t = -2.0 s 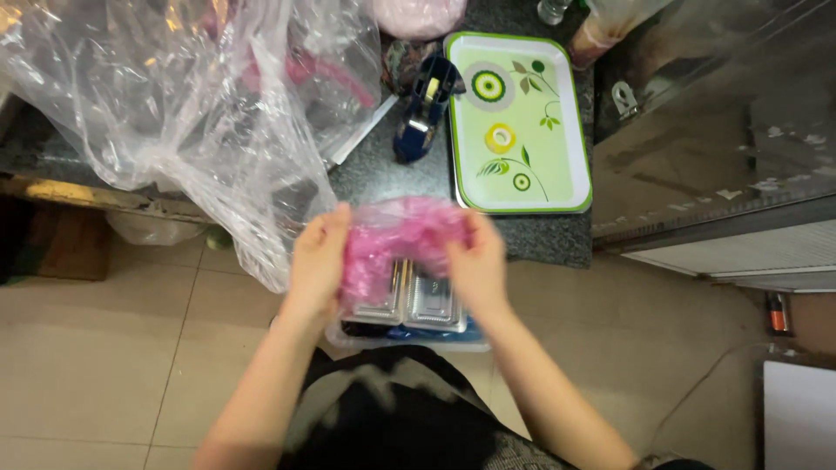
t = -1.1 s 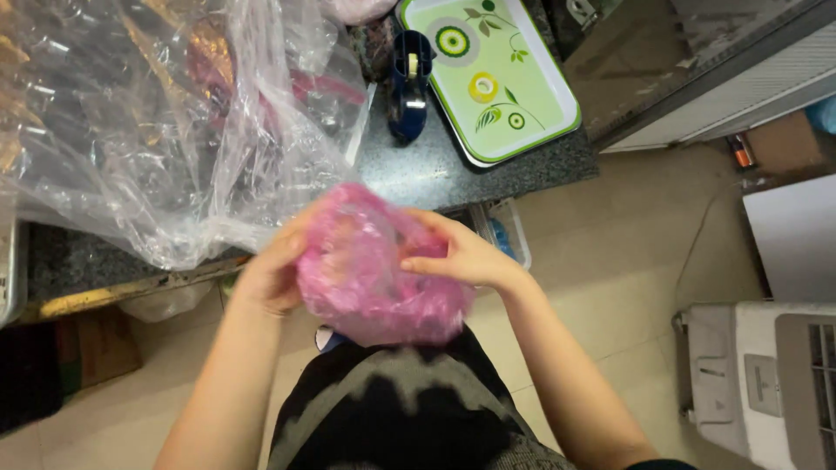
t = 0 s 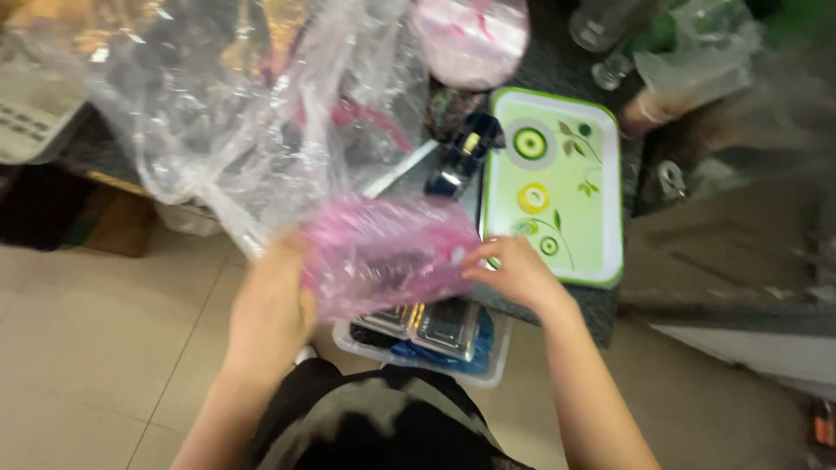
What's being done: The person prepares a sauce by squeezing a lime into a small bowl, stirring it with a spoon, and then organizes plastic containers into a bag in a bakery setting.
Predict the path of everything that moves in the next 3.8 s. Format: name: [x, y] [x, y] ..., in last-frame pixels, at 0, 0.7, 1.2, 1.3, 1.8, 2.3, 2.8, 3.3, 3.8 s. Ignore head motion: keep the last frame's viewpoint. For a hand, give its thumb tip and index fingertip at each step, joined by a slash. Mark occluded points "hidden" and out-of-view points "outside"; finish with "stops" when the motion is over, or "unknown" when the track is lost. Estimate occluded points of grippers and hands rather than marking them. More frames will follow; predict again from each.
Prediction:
pink plastic bag: [388, 255] [288, 359] [220, 360] [176, 360] [159, 331] [147, 310] [187, 339] [373, 206] [371, 234]
large clear plastic bag: [261, 117] [262, 116] [250, 117] [252, 123] [240, 96] [236, 109] [224, 142] stops
first bunch of clear plastic bottles: hidden hidden hidden hidden hidden [267, 186] [397, 234] [520, 321] [422, 252]
left hand: [306, 292]/[314, 251] [267, 334]/[259, 306] [208, 323]/[197, 304] [167, 318]/[131, 288] [249, 274]/[245, 242] [145, 219]/[145, 201] [255, 285]/[257, 264] [312, 207]/[339, 165] [357, 327]/[381, 292]
right hand: [473, 259]/[468, 245] [286, 293]/[264, 269] [256, 211]/[237, 177] [261, 217]/[251, 183] [238, 156]/[240, 129] [256, 143]/[249, 106] [436, 201]/[449, 171] [523, 282]/[518, 239] [448, 233]/[435, 235]

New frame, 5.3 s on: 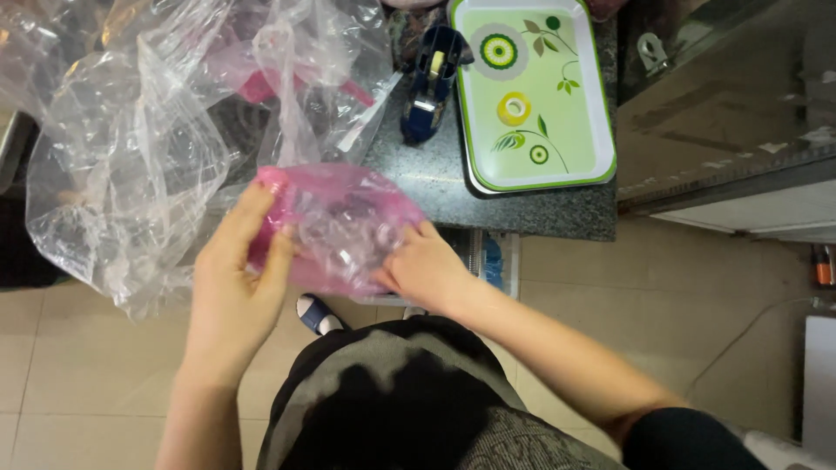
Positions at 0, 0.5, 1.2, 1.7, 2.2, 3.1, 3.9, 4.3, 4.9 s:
pink plastic bag: [340, 228] [324, 299] [183, 268] [160, 292] [189, 283] [321, 233] [327, 233] [310, 267] [270, 262]
large clear plastic bag: [196, 131] [196, 131] [210, 78] [211, 57] [198, 56] [196, 122] [196, 122] [196, 122] [236, 81]
first bunch of clear plastic bottles: [346, 238] [328, 305] [192, 276] hidden hidden hidden hidden hidden hidden
second bunch of clear plastic bottles: hidden hidden hidden hidden hidden [410, 263] [334, 243] [314, 268] hidden
left hand: [285, 234]/[273, 186] [254, 288]/[252, 246] [121, 279]/[87, 220] [207, 295]/[188, 241] [202, 287]/[186, 238] [313, 237]/[321, 191] [383, 285]/[387, 229] [253, 259]/[261, 226] [227, 236]/[217, 205]
right hand: [378, 275]/[400, 269] [318, 232]/[319, 225] [254, 184]/[244, 153] [194, 85]/[206, 65] [190, 97]/[194, 89] [439, 198]/[421, 200] [382, 226]/[366, 228] [364, 226]/[359, 203] [347, 170]/[356, 124]

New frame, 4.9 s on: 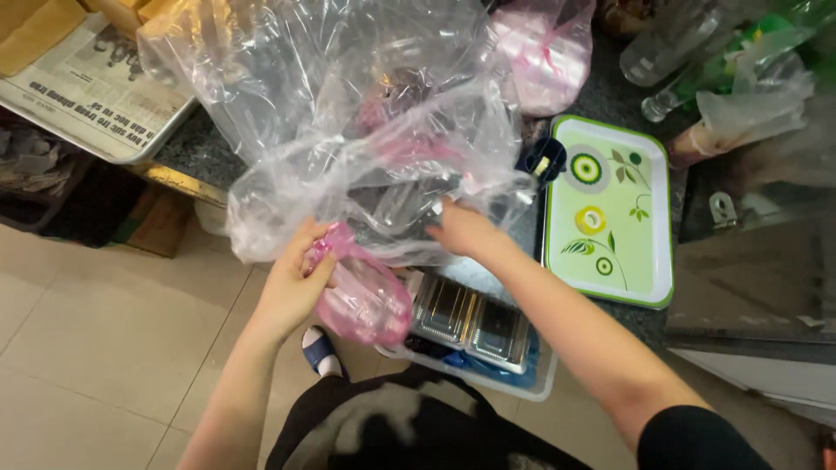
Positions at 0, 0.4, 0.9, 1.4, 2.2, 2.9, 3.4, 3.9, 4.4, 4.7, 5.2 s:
pink plastic bag: [362, 294] [345, 281] [305, 286] [329, 269] [434, 266] [634, 244] [636, 256] [631, 253] [632, 232] [651, 220] [621, 240]
large clear plastic bag: [366, 131] [361, 137] [383, 152] [371, 148] stops
third bunch of clear plastic bottles: hidden hidden [447, 249] [468, 317] [505, 334] [657, 289] [790, 276] hidden hidden hidden hidden
left hand: [335, 261]/[334, 230] [310, 256]/[311, 220] [282, 261]/[290, 230] [411, 292]/[420, 245] [542, 303]/[545, 244] [603, 250]/[607, 205] [599, 253]/[595, 200] [605, 262]/[606, 205] [617, 216]/[628, 151] [617, 232]/[649, 177] [567, 270]/[587, 216]
right hand: [429, 228]/[448, 191] [374, 166]/[408, 144] [413, 196]/[421, 196] [481, 297]/[478, 270] [500, 305]/[502, 273] [659, 264]/[683, 226] [816, 283]/outside [576, 270]/[613, 229] [743, 254]/[734, 248] [739, 255]/[722, 264] [708, 319]/[728, 311]

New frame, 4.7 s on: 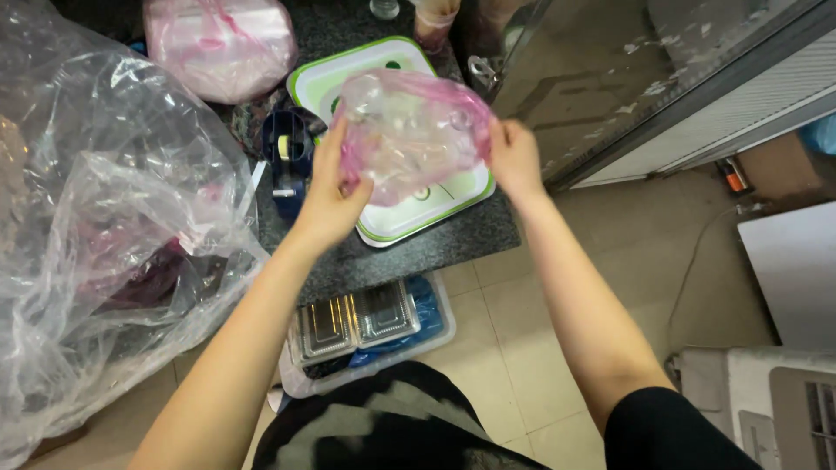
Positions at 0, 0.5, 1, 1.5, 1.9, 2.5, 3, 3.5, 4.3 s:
pink plastic bag: [411, 134] [409, 166] stops
large clear plastic bag: [118, 235] [118, 235] [48, 256] [26, 247] [45, 222] [58, 220] [135, 240] stops
clear plastic bottle: hidden hidden hidden hidden hidden hidden [143, 328] [344, 347] [453, 218]
clear plastic bottle: hidden hidden hidden hidden hidden hidden [214, 280] [406, 271] [495, 285]
left hand: [363, 181]/[339, 117] [342, 249]/[319, 189] [101, 375]/[44, 344] outside outside [132, 275]/[118, 258] [194, 339]/[135, 336] [255, 350]/[285, 332] [394, 206]/[379, 199]
right hand: [494, 120]/[490, 135] [494, 202]/[504, 184] [197, 353]/[170, 354] [87, 349]/[74, 334] [166, 204]/[163, 165] [196, 257]/[210, 226] [208, 301]/[237, 281] [466, 275]/[458, 261] [512, 236]/[512, 215]

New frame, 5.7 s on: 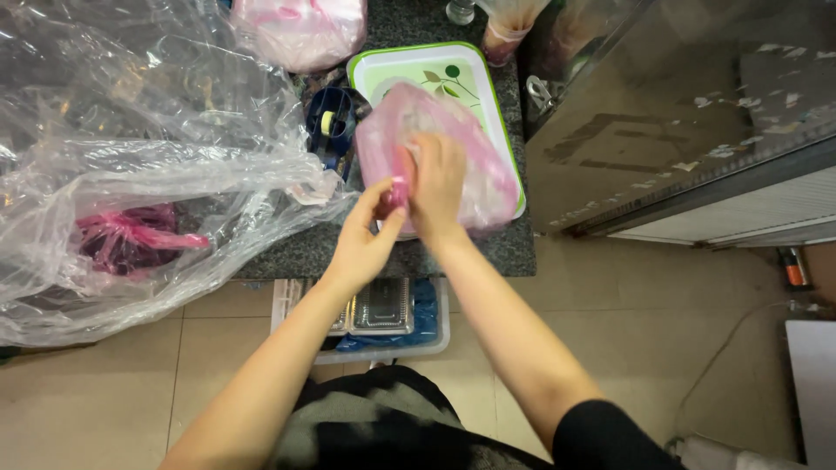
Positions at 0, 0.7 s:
left hand: [402, 215]/[398, 183] [371, 182]/[354, 133]
right hand: [412, 159]/[414, 146] [485, 179]/[519, 147]

